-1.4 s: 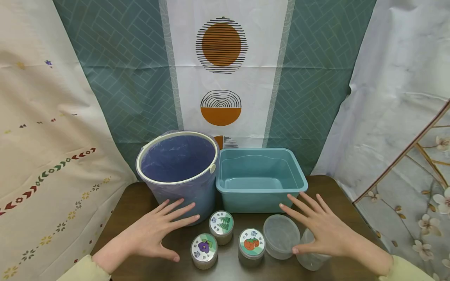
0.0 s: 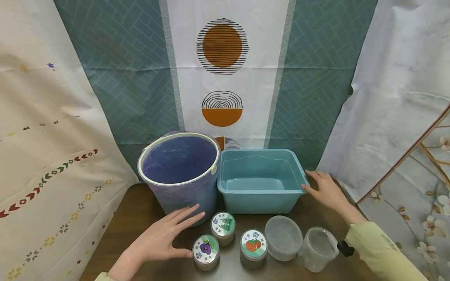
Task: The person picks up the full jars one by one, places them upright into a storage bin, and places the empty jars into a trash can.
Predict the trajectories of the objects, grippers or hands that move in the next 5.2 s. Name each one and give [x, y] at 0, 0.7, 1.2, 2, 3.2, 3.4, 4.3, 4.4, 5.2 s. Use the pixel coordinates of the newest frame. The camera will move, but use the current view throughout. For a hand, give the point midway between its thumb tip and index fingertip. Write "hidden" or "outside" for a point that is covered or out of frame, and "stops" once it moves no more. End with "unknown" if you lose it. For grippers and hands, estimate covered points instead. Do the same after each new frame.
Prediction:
filled jar with purple grape label lid: [206, 253] [206, 253] [206, 253] [206, 253] [208, 256] [207, 257] [228, 220] [233, 213] [266, 171]
left hand: [196, 236] [201, 242] [204, 242] [210, 250] [211, 259] [209, 260] [231, 221] [236, 214] [272, 171]

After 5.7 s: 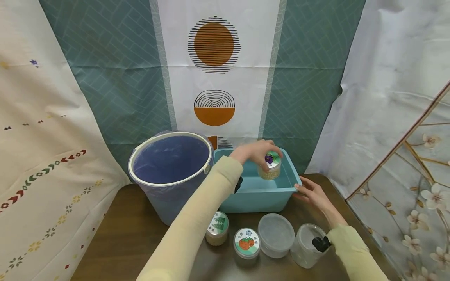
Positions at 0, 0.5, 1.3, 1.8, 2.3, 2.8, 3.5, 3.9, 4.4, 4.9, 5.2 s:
filled jar with purple grape label lid: [270, 165] [269, 167] [270, 176] [263, 184] stops
left hand: [274, 165] [273, 167] [277, 169] [275, 169] [270, 174] [260, 187] [241, 212] [230, 216] [226, 221] [223, 224] [223, 227]

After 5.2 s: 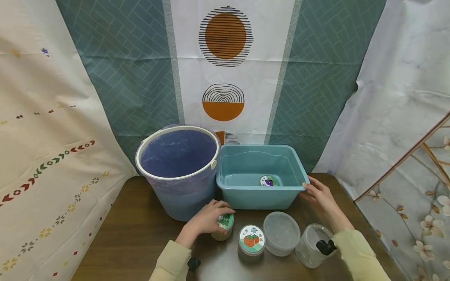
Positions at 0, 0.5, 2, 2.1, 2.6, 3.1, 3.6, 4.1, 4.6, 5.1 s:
filled jar with green vegetable label lid: [222, 224] [222, 225] [230, 209] [231, 206] [241, 184] [242, 169] [242, 159] stops
left hand: [228, 223] [227, 225] [234, 211] [236, 206] [247, 184] [249, 168] [248, 156] stops

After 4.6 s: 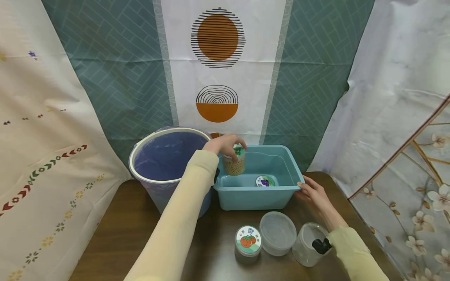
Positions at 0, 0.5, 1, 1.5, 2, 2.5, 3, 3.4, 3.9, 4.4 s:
filled jar with green vegetable label lid: [234, 159] [234, 161] [240, 180] stops
left hand: [240, 156] [240, 155] [241, 149] [242, 147] [219, 149] [188, 168] [163, 178] [162, 185] stops

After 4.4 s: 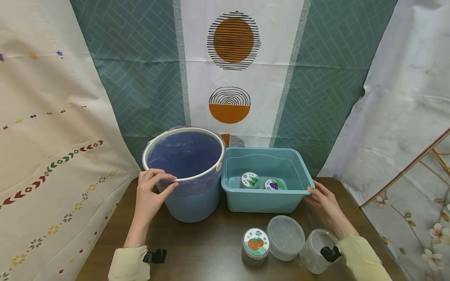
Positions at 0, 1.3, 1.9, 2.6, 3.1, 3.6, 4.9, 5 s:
tall empty clear plastic jar: [319, 251] [319, 251] [319, 251] [319, 251] [318, 251] [324, 242] [278, 192] [271, 188]
right hand: [308, 184] [321, 185] [317, 204] [309, 238] [313, 246] [319, 237] [273, 188] [266, 183]

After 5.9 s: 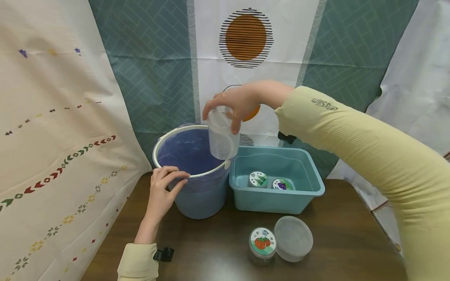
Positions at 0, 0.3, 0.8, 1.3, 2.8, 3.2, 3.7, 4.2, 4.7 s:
tall empty clear plastic jar: [224, 133] [210, 127] [195, 131] [197, 136] [204, 137] [192, 165] hidden hidden hidden
right hand: [216, 126] [202, 121] [188, 123] [189, 130] [193, 128] [193, 129] [194, 131] [205, 134] [221, 151]

